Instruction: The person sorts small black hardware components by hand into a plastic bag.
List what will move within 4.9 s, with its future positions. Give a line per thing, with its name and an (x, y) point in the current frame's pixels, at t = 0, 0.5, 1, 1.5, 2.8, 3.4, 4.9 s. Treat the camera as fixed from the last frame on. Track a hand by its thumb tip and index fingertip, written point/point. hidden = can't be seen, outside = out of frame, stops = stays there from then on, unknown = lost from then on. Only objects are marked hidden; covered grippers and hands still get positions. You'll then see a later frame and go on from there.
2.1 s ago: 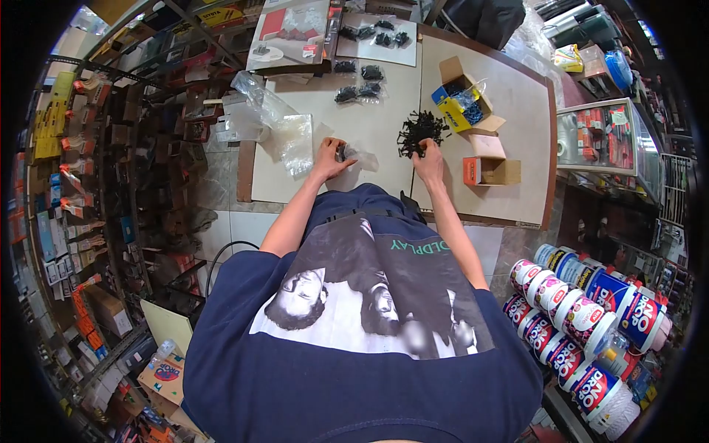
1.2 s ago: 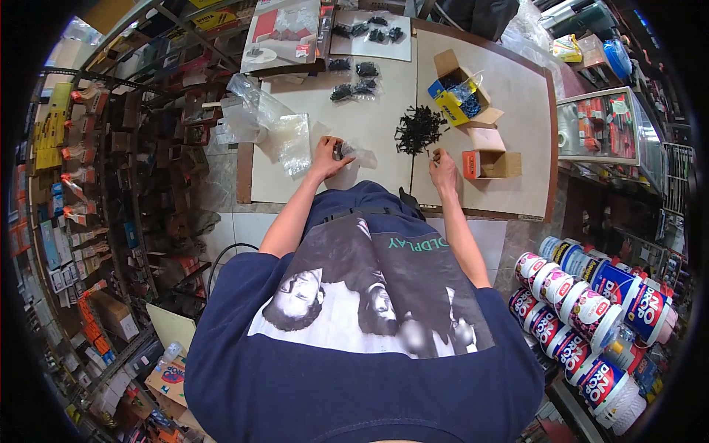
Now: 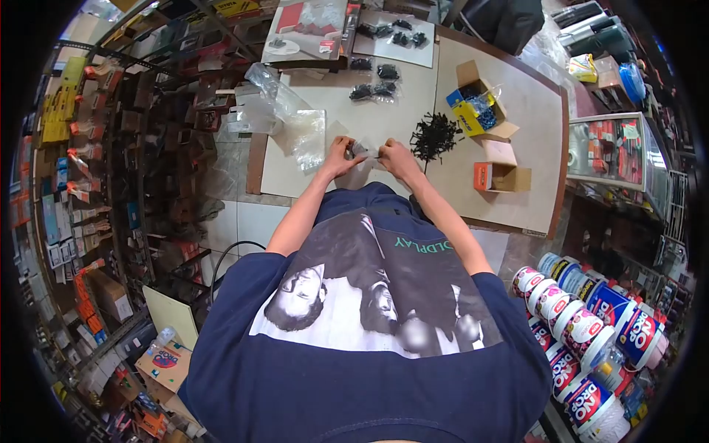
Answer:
right hand: (381, 160)/(382, 154) (378, 145)/(383, 143) (439, 159)/(445, 160) (439, 161)/(444, 162) (459, 158)/(459, 148) (406, 149)/(410, 136) (446, 164)/(454, 151)

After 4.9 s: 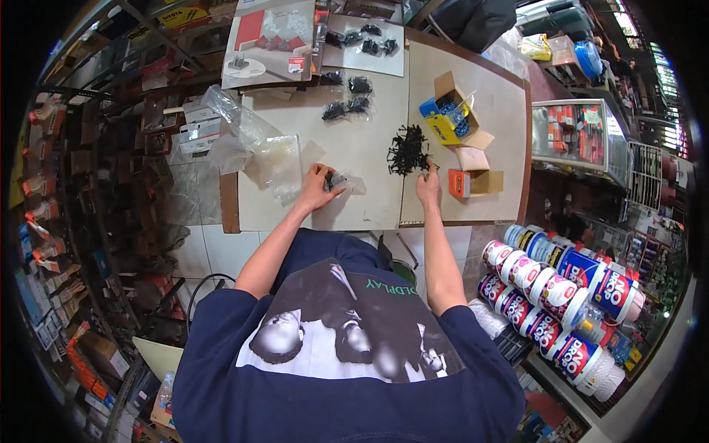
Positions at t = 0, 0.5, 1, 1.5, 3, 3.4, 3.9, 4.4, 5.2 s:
small black screw: hidden hidden hidden (426, 178) (420, 195) (382, 184) hidden hidden hidden
right hand: (424, 176)/(430, 161) (412, 191)/(423, 178) (437, 176)/(443, 162) (424, 182)/(429, 174) (421, 198)/(421, 191) (386, 189)/(386, 182) (417, 171)/(420, 166) (426, 185)/(429, 172) (421, 197)/(425, 186)

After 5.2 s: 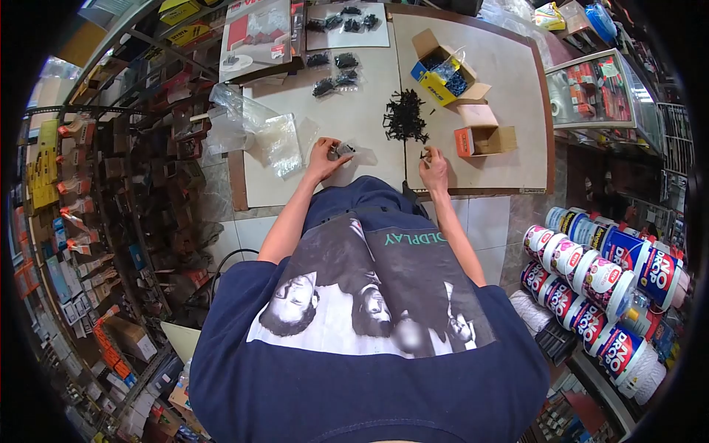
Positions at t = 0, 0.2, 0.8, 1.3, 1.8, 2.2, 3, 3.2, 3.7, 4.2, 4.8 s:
right hand: (424, 160)/(426, 149) (426, 158)/(433, 150) (423, 153)/(431, 142) (360, 144)/(362, 126) (420, 155)/(430, 149) (407, 147)/(412, 137) (423, 137)/(432, 130) (429, 140)/(438, 130) (429, 137)/(435, 129) (373, 138)/(377, 125) (429, 133)/(437, 127)

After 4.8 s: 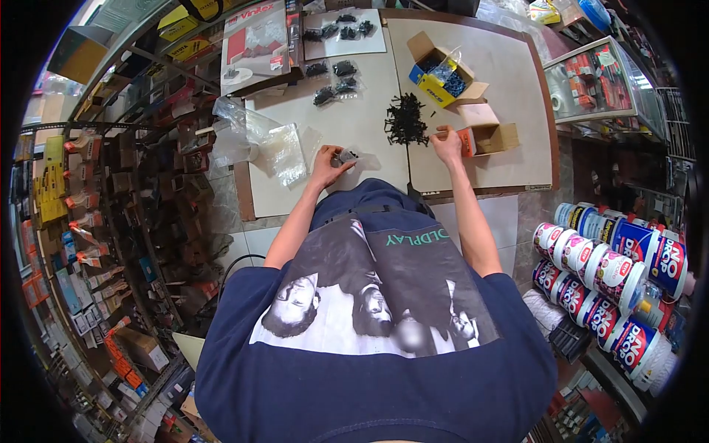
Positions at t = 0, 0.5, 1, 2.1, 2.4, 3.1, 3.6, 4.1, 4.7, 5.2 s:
right hand: (430, 136)/(439, 129) (427, 135)/(437, 129) (373, 140)/(377, 129) (427, 147)/(429, 135) (431, 155)/(433, 144) (429, 160)/(431, 151) (389, 146)/(390, 134) (412, 146)/(418, 136) (421, 154)/(428, 143) (365, 152)/(367, 136)

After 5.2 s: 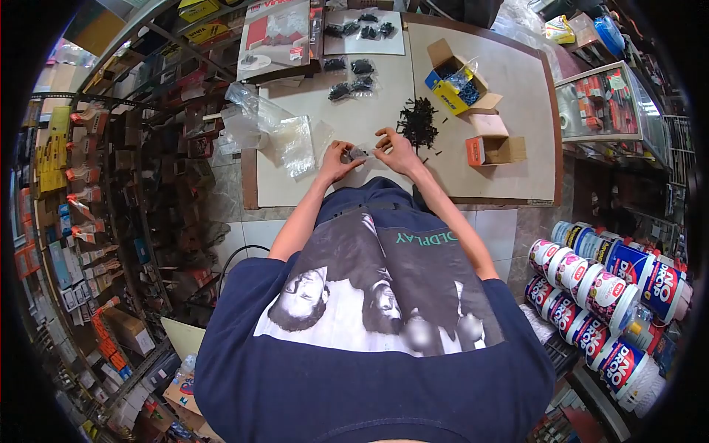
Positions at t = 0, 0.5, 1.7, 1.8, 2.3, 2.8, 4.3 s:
right hand: (376, 150)/(380, 135) (440, 148)/(450, 144) (422, 152)/(434, 145) (424, 157)/(436, 150) (416, 154)/(425, 145) (371, 147)/(375, 136) (421, 144)/(423, 135)

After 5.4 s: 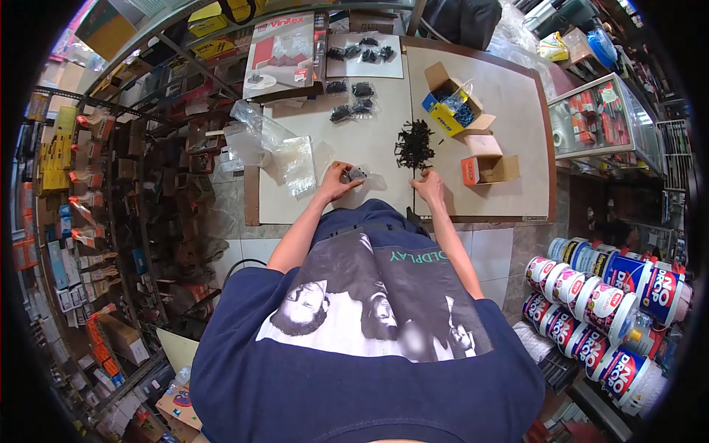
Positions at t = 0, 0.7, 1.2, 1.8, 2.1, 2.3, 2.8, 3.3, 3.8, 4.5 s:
right hand: (412, 181)/(424, 175) (383, 168)/(391, 157) (430, 149)/(439, 146) (441, 142)/(453, 138) (423, 145)/(436, 138) (389, 150)/(398, 139) (409, 163)/(420, 156) (429, 172)/(438, 165) (397, 162)/(404, 151) (430, 162)/(435, 152)

